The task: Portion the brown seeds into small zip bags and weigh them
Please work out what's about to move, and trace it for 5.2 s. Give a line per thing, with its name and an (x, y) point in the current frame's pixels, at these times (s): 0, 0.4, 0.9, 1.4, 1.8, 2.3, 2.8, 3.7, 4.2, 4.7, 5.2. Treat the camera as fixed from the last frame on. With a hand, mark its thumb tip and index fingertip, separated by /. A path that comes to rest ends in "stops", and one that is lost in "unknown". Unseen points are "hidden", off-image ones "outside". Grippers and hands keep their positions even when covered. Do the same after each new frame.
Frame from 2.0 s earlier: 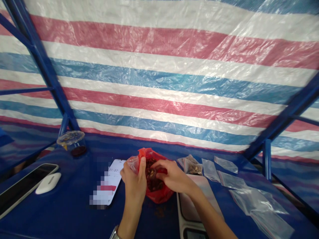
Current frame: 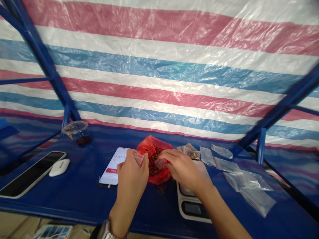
red plastic bag of seeds: (155, 160) (156, 159) (156, 158) (152, 159) (156, 159) (156, 159) (156, 159) (160, 160) (159, 160) (160, 158) (162, 162)
small clear zip bag: (138, 159) (149, 173) (145, 167) (142, 167) (141, 159) (158, 156) (136, 153) (142, 156) (142, 158) (141, 155) (143, 156)
small clear plastic scoop cup: (160, 163) (163, 166) (164, 164) (159, 163) (158, 154) (161, 152) (157, 154) (160, 160) (166, 155) (167, 153) (164, 158)
left hand: (144, 154)/(140, 155) (155, 174)/(150, 170) (156, 167)/(151, 163) (155, 164)/(150, 159) (144, 158)/(144, 152) (159, 158)/(159, 150) (144, 149)/(136, 146) (146, 157)/(147, 151) (144, 158)/(147, 154) (147, 152)/(148, 147) (152, 152)/(153, 149)
right hand: (170, 160)/(159, 163) (173, 166)/(162, 166) (170, 165)/(164, 165) (164, 164)/(158, 164) (162, 155)/(159, 154) (171, 155)/(158, 156) (164, 156)/(155, 152) (167, 163)/(156, 158) (174, 160)/(166, 154) (174, 155)/(167, 152) (172, 161)/(165, 155)

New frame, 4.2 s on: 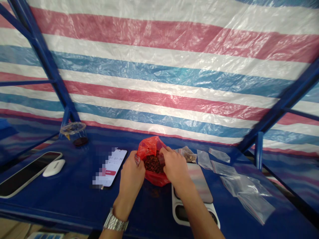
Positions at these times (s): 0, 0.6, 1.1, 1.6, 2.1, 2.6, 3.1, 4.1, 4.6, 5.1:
red plastic bag of seeds: (153, 161) (154, 160) (155, 163) (155, 162) (154, 165) (155, 168) (152, 166) (152, 167) (152, 167) (148, 163)
small clear zip bag: (137, 160) (136, 157) (138, 158) (137, 159) (137, 158) (133, 157) (128, 155) (146, 161) (141, 158) (133, 160)
small clear plastic scoop cup: (161, 158) (162, 156) (160, 161) (160, 161) (157, 163) (157, 169) (155, 159) (148, 157) (147, 151) (154, 183)
left hand: (139, 160)/(142, 156) (142, 154)/(143, 149) (146, 154)/(148, 151) (147, 152)/(146, 150) (147, 152)/(146, 150) (141, 153)/(138, 149) (140, 152)/(125, 142) (149, 159)/(148, 149) (146, 155)/(141, 148) (134, 156)/(131, 149)
right hand: (170, 162)/(161, 156) (169, 158)/(162, 154) (167, 164)/(161, 158) (167, 162)/(161, 158) (163, 167)/(154, 161) (159, 172)/(146, 166) (161, 161)/(152, 157) (155, 159)/(139, 156) (156, 155)/(143, 149) (162, 188)/(149, 183)

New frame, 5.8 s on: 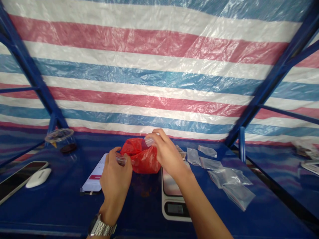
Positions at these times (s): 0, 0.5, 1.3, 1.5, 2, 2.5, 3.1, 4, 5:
red plastic bag of seeds: (141, 157) (143, 165) (148, 165) (148, 165) (142, 165) stops
small clear zip bag: (121, 160) (134, 165) (139, 159) (134, 157) (132, 166) (132, 162) (138, 163) (172, 165) (181, 177)
small clear plastic scoop cup: (150, 141) (156, 172) (155, 150) (156, 153) (145, 165) (148, 154) (144, 153) (148, 163) (148, 163)
left hand: (125, 154)/(118, 147) (134, 163)/(138, 156) (146, 155)/(141, 150) (141, 150)/(137, 149) (135, 165)/(135, 166) (137, 160)/(136, 162) (139, 162)/(139, 162) (159, 159)/(148, 138) (147, 156)/(150, 149)
right hand: (160, 149)/(144, 140) (158, 174)/(149, 173) (160, 154)/(154, 146) (162, 156)/(154, 150) (153, 169)/(144, 166) (152, 157)/(146, 152) (149, 154)/(142, 150) (173, 152)/(170, 154) (194, 150)/(187, 150)

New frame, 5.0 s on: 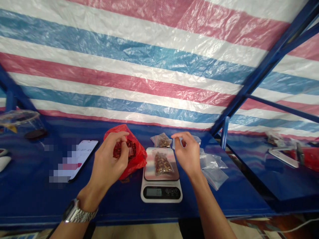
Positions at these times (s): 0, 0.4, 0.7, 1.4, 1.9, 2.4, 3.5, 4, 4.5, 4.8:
small clear zip bag: (162, 164) (162, 164) (163, 163) (133, 152) (127, 156) (126, 152) (163, 161) (163, 161) (161, 160) (155, 151)
left hand: (125, 143)/(129, 136) (122, 142)/(127, 137) (134, 148)/(138, 145) (135, 153)/(132, 149) (130, 153)/(131, 149) unknown
right hand: (178, 138)/(171, 138) (173, 141)/(168, 140) (166, 146)/(166, 149) (132, 136)/(132, 135) (125, 144)/(120, 145) (130, 141)/(129, 142) (175, 135)/(169, 135) (172, 138)/(168, 137) (159, 155)/(161, 147) (155, 153)/(152, 142)

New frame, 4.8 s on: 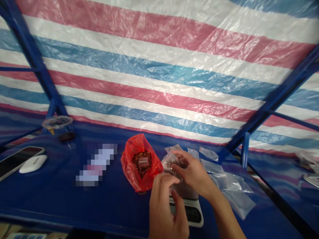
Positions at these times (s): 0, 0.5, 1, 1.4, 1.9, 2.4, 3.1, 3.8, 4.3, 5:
small clear zip bag: (172, 163) (147, 160) (146, 159) (147, 160) (151, 160) (178, 160) (185, 177) (185, 177) (178, 166) (143, 161)
left hand: (174, 188)/(179, 183) (153, 175)/(147, 164) (151, 176)/(147, 160) (153, 173)/(146, 164) (159, 176)/(146, 162) (175, 173)/(169, 159) (156, 163)/(153, 157) (164, 182)/(168, 183) (174, 203)/(169, 193) (148, 171)/(148, 161)
right hand: (172, 164)/(169, 153) (147, 163)/(140, 152) (146, 160)/(138, 154) (148, 161)/(138, 155) (153, 162)/(146, 150) (183, 152)/(181, 148) (207, 153)/(198, 149) (206, 151)/(198, 149) (177, 160)/(176, 161) (141, 156)/(138, 153)

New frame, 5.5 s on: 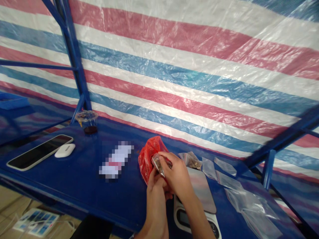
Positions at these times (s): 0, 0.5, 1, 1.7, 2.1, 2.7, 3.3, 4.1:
small clear zip bag: (160, 165) (166, 164) (195, 175) (201, 186) (201, 186) (196, 179) (201, 170) (200, 175)
left hand: (168, 180)/(161, 165) (170, 180)/(160, 161) (184, 183)/(180, 164) (171, 169)/(172, 163) (172, 168)/(171, 164) (173, 169)/(174, 166) (190, 165)/(191, 160) (193, 163)/(193, 168)
right hand: (161, 157)/(156, 154) (167, 157)/(164, 151) (199, 161)/(195, 160) (223, 163)/(213, 160) (214, 163)/(206, 161) (190, 177)/(192, 161) (200, 168)/(196, 156) (205, 164)/(198, 168)

